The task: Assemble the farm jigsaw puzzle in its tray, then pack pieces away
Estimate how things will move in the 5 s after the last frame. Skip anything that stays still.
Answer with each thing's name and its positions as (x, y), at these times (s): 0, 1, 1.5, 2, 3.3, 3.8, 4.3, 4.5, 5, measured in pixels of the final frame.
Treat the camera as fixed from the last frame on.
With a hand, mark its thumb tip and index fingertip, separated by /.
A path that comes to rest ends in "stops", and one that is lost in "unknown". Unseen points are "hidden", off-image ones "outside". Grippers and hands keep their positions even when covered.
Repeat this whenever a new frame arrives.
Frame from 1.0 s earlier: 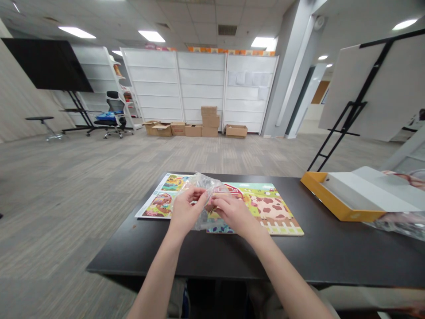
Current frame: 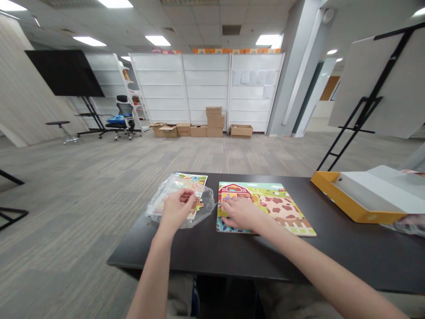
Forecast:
yellow-green pig puzzle piece: (224, 211) (217, 202) (205, 209) stops
orange barn puzzle piece: (226, 198) (226, 198) (226, 198) (227, 200) (235, 196) (213, 196) hidden hidden hidden
barn door puzzle piece: hidden hidden hidden hidden hidden hidden (230, 202) (231, 203) (204, 205)
right hand: (223, 218)/(224, 210) (226, 205)/(220, 203) (229, 203)/(224, 200) (232, 205)/(233, 198) (238, 204)/(234, 195) (214, 198)/(210, 199) (231, 209)/(233, 207) (235, 209)/(237, 205) (207, 208)/(205, 209)

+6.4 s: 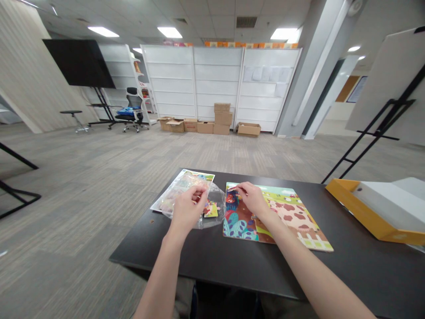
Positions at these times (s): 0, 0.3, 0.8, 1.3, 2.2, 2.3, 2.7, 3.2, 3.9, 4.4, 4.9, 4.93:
red barn wall puzzle piece: (233, 189) (224, 206) hidden hidden hidden hidden hidden hidden hidden hidden hidden hidden
red barn window puzzle piece: hidden hidden (244, 191) (242, 193) (241, 198) (241, 198) (245, 200) (238, 196) (213, 211) hidden hidden hidden
right hand: (238, 188)/(235, 191) (229, 202)/(229, 202) (238, 193)/(239, 190) (239, 197)/(245, 193) (239, 204)/(239, 196) (239, 205)/(239, 197) (244, 209)/(239, 194) (238, 203)/(237, 193) (213, 219)/(213, 209) (243, 206)/(239, 195) (249, 208)/(251, 197) (248, 207)/(251, 197)

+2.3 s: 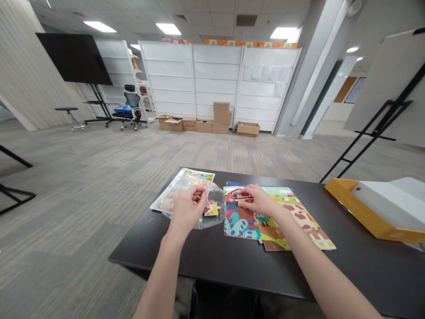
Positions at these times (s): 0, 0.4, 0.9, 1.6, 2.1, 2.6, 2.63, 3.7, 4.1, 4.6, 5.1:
red barn window puzzle piece: (242, 198) (245, 199) (238, 196) (214, 211) hidden hidden hidden hidden hidden hidden hidden
red barn roof puzzle piece: hidden hidden hidden (243, 197) (243, 197) (243, 198) (243, 198) (234, 196) (236, 196) (236, 195) (238, 193)
right hand: (239, 204)/(239, 196) (244, 208)/(240, 193) (238, 203)/(237, 192) (214, 218)/(214, 209) (243, 205)/(240, 194) (249, 207)/(252, 197) (249, 206)/(252, 196) (233, 197)/(231, 189) (233, 196)/(228, 187) (234, 196)/(230, 184) (235, 196)/(234, 187)

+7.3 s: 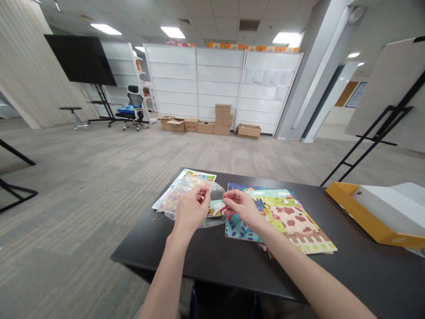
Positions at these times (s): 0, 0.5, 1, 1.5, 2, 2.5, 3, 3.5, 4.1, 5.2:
farm jigsaw puzzle with cow: (290, 220) (290, 220) (290, 220) (290, 220) (290, 220) (290, 223) (288, 220) (284, 214) (290, 212) (290, 212)
pale blue sky puzzle piece: (256, 193) (252, 194) (251, 192) (243, 207) hidden hidden hidden hidden hidden hidden
bunch of yellow-green puzzle pieces: hidden hidden hidden hidden hidden hidden hidden (268, 232) (273, 228) (275, 221)
left hand: (209, 193)/(210, 194) (210, 195)/(211, 195) (210, 195)/(212, 197) (211, 195)/(212, 196) (210, 194)/(212, 194) (278, 239)/(271, 231) (275, 248)/(273, 240) (262, 242)/(263, 228) (268, 233)/(269, 229) (266, 230)/(268, 228)
right hand: (223, 200)/(224, 198) (252, 199)/(249, 193) (251, 197)/(249, 187) (239, 200)/(238, 199) (236, 199)/(233, 200) (284, 209)/(283, 212) (283, 213)/(280, 212) (278, 239)/(272, 223) (275, 244)/(269, 225) (277, 223)/(275, 224)

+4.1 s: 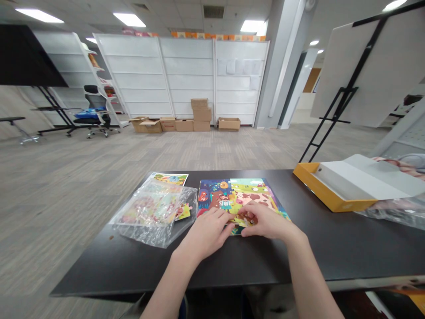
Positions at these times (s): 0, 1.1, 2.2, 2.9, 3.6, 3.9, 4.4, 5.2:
bunch of yellow-green puzzle pieces: (240, 219) (241, 212) (240, 207) (237, 205) (241, 215) (241, 211) (221, 202) (212, 209)
left hand: (233, 225)/(236, 221) (232, 223)/(235, 220) (220, 221)/(230, 217) (221, 214)/(230, 210) (234, 216)/(239, 214) (241, 221)/(245, 213) (213, 207)/(218, 203) (206, 216)/(214, 215)
right hand: (243, 234)/(239, 216) (245, 213)/(243, 215) (243, 208)/(238, 207) (243, 208)/(236, 205) (247, 221)/(237, 210) (244, 217)/(235, 207) (224, 206)/(221, 204) (213, 206)/(216, 205)

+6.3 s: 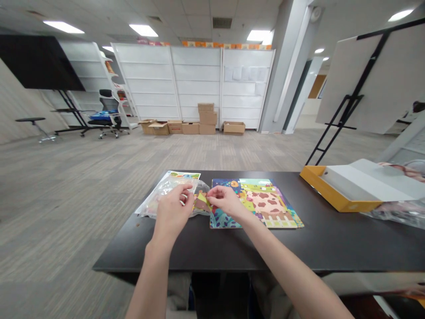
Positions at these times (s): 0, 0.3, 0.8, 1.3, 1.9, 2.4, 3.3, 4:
clear plastic bag: (178, 198) (174, 197) (193, 215) (197, 217) (187, 195) (193, 197) (183, 198) (183, 198)
left hand: (191, 193)/(193, 188) (188, 191)/(192, 185) (207, 190)/(209, 179) (214, 201)/(211, 196) (184, 179)/(183, 175) (205, 193)/(201, 178) (241, 214)/(242, 205) (241, 202)/(244, 202)
right hand: (206, 199)/(208, 198) (188, 200)/(182, 202) (252, 203)/(250, 202) (246, 210)/(247, 209) (212, 199)/(207, 201) (246, 199)/(240, 198) (251, 213)/(246, 202) (250, 210)/(246, 203)

